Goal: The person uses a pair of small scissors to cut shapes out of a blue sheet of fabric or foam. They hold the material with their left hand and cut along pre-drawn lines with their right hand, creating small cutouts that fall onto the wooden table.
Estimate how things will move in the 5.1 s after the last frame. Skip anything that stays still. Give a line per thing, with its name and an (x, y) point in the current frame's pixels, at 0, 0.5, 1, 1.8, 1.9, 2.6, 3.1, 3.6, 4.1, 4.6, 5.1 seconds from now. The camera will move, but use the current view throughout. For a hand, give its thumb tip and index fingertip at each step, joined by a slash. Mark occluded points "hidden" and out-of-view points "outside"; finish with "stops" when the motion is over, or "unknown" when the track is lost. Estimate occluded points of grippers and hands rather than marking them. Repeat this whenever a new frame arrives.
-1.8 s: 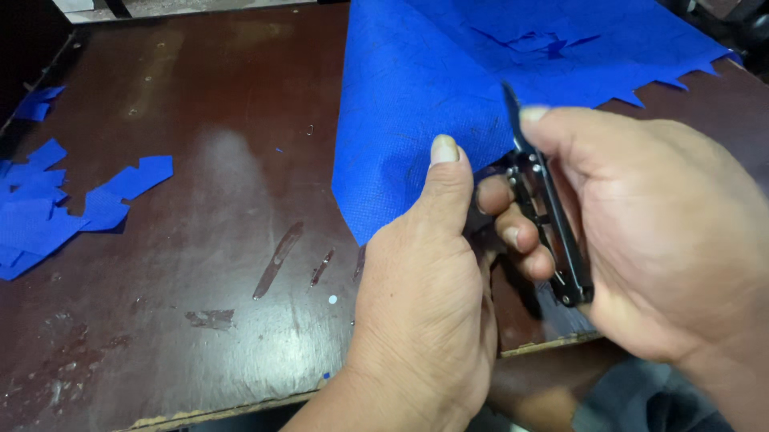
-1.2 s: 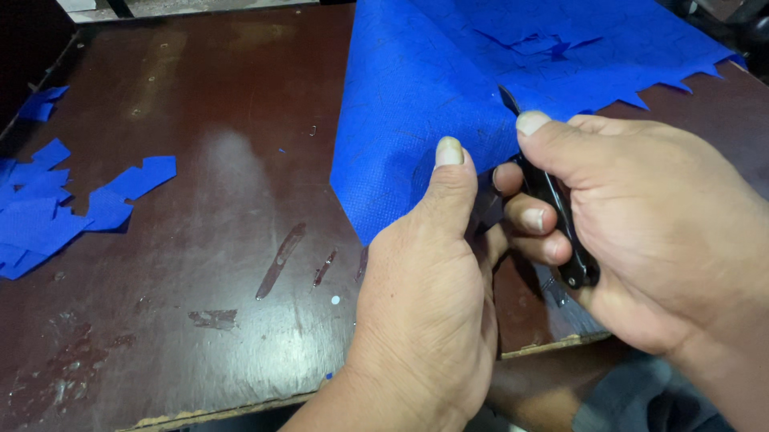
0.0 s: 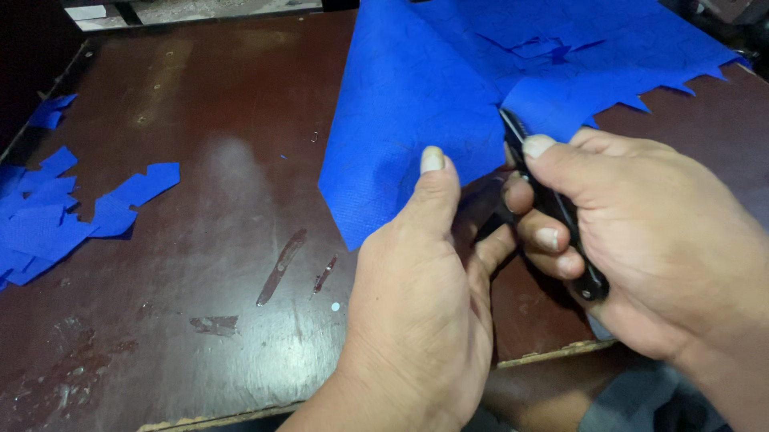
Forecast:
black thread snips: (550, 200) (564, 55) (521, 116) (518, 122) (525, 122) (510, 133) (516, 124) (516, 126) (518, 126) (510, 130) (509, 130)
large blue fabric sheet: (475, 78) (436, 131) (474, 153) stops
small blue fabric cutout: (548, 106) (540, 76) (532, 44) (437, 35) (435, 52) (420, 58) (420, 61) (429, 64) (454, 70) (443, 67) (445, 68)
left hand: (436, 153)/(497, 155) (388, 239)/(416, 256) (558, 61)/(549, 78) (417, 29)/(434, 49) (419, 62)/(428, 81) (424, 76)/(404, 79) (430, 78)/(408, 74) (431, 69)/(394, 78) (461, 97)/(430, 103) (443, 85)/(434, 95) (450, 84)/(444, 91)
right hand: (528, 141)/(537, 173) (544, 28)/(534, 48) (512, 66)/(488, 80) (515, 63)/(472, 82) (523, 58)/(483, 78) (495, 86)/(460, 108) (510, 73)/(477, 93) (504, 77)/(475, 91) (510, 81)/(486, 93) (498, 82)/(482, 119) (492, 81)/(480, 114)

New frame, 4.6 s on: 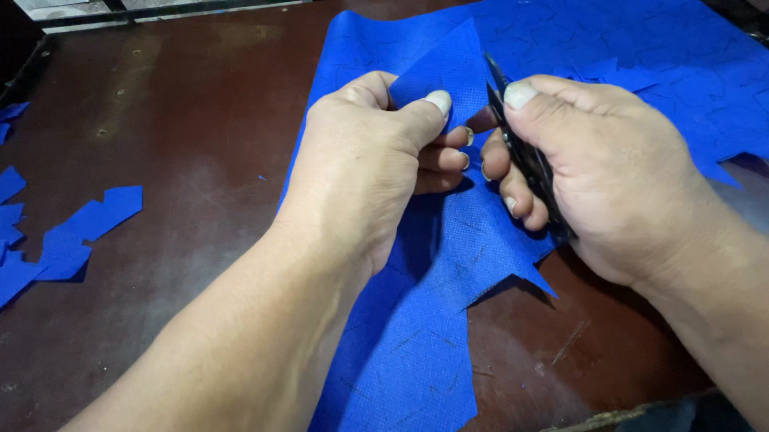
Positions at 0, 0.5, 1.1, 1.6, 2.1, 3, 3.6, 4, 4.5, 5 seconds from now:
black thread snips: (524, 150) (523, 149) (523, 151) (529, 149) (567, 107) (513, 151) (532, 143) (541, 143) (561, 131) (553, 103)
small blue fabric cutout: (446, 76) (448, 77) (450, 76) (457, 76) (479, 109) (430, 55) (477, 83) (487, 92) (490, 119) (485, 139)
left hand: (445, 97)/(434, 109) (454, 96)/(446, 104) (456, 102)/(444, 110) (460, 108)/(447, 112) (469, 117)/(448, 132) (457, 83)/(433, 95) (484, 113)/(441, 124) (503, 122)/(469, 144) (480, 149)/(474, 144) (468, 170)/(473, 165)
right hand: (511, 92)/(491, 136) (504, 91)/(489, 131) (500, 90)/(496, 133) (506, 92)/(507, 127) (517, 101)/(532, 80) (500, 85)/(473, 139) (529, 63)/(502, 122) (524, 64)/(504, 123) (539, 48)/(507, 67) (498, 95)/(492, 86)

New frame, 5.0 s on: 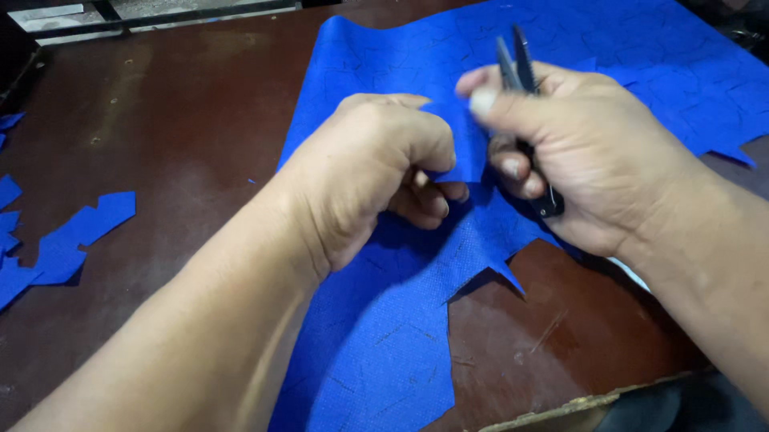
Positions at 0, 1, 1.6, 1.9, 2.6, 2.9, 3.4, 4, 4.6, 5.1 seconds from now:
black thread snips: (526, 102) (493, 166) (486, 169) (494, 163) (487, 167) (485, 172) (472, 179) (451, 184) (458, 171) (458, 176)
small blue fabric cutout: (461, 138) (410, 60) (387, 82) (413, 78) (399, 74) (395, 83) (392, 73) (374, 56) (402, 65) (389, 70)
left hand: (444, 167)/(450, 162) (395, 70)/(379, 97) (381, 83)/(350, 88) (416, 100)/(381, 91) (396, 80)/(384, 99) (383, 71)/(368, 98) (376, 66)/(356, 96) (359, 67)/(353, 92) (406, 80)/(373, 107) (395, 83)/(372, 104)
right hand: (473, 95)/(468, 87) (473, 97)/(435, 145) (461, 103)/(431, 154) (472, 94)/(434, 141) (464, 95)/(431, 149) (459, 106)/(429, 158) (446, 104)/(416, 167) (427, 114)/(399, 170) (444, 99)/(414, 148) (435, 105)/(414, 148)

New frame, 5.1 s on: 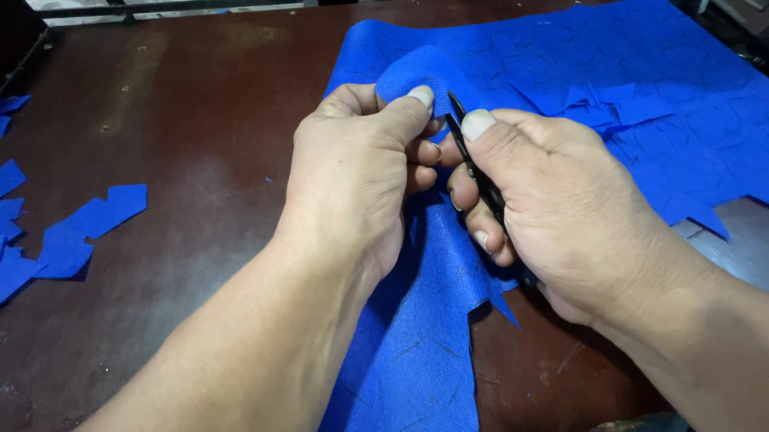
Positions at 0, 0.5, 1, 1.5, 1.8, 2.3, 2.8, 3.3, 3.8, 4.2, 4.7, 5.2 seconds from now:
black thread snips: (488, 188) (488, 188) (488, 190) (489, 188) (490, 189) (493, 189) (510, 181) (520, 191) (518, 196) (518, 196) (520, 197) (513, 197)
small blue fabric cutout: (424, 77) (426, 77) (428, 77) (428, 73) (429, 75) (439, 78) (413, 72) (458, 97) (463, 97) stops
left hand: (428, 90)/(404, 110) (432, 92)/(401, 110) (432, 90)/(407, 108) (441, 96)/(412, 102) (447, 102)/(416, 102) (451, 112)/(423, 104) (413, 84)/(408, 102) (444, 100)/(425, 90) (448, 106)/(436, 94) (446, 107)/(433, 97) (442, 108)/(431, 101) (440, 112)/(431, 101)
right hand: (470, 115)/(443, 158) (466, 118)/(444, 158) (467, 117)/(440, 154) (468, 117)/(442, 156) (469, 116)/(443, 160) (470, 115)/(459, 162) (507, 105)/(456, 143) (494, 124)/(458, 175) (485, 127)/(462, 173) (483, 127)/(461, 171) (486, 125)/(461, 175) (481, 133)/(461, 176)

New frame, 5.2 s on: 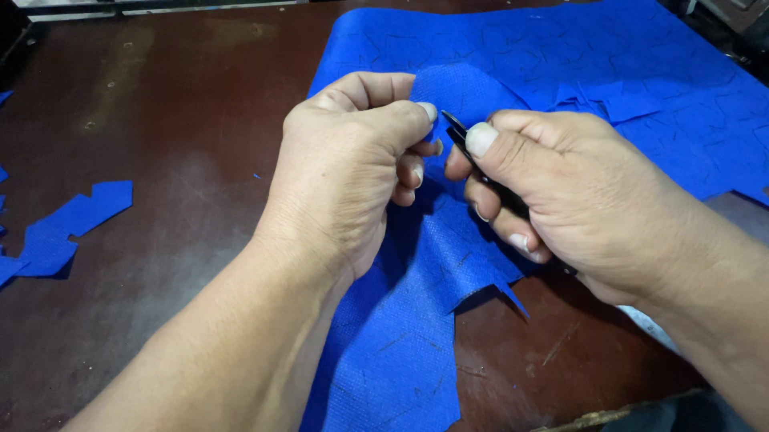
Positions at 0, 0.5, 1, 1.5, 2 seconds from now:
black thread snips: (503, 193) (503, 192) (504, 192) (504, 191) (547, 173)
left hand: (430, 108)/(421, 97) (433, 112)/(427, 95) (427, 105)/(420, 82) (427, 106)/(425, 87) (448, 93)/(429, 106)
right hand: (471, 129)/(452, 172) (473, 125)/(453, 170) (472, 122)/(455, 168) (471, 121)/(452, 169) (493, 113)/(487, 138)

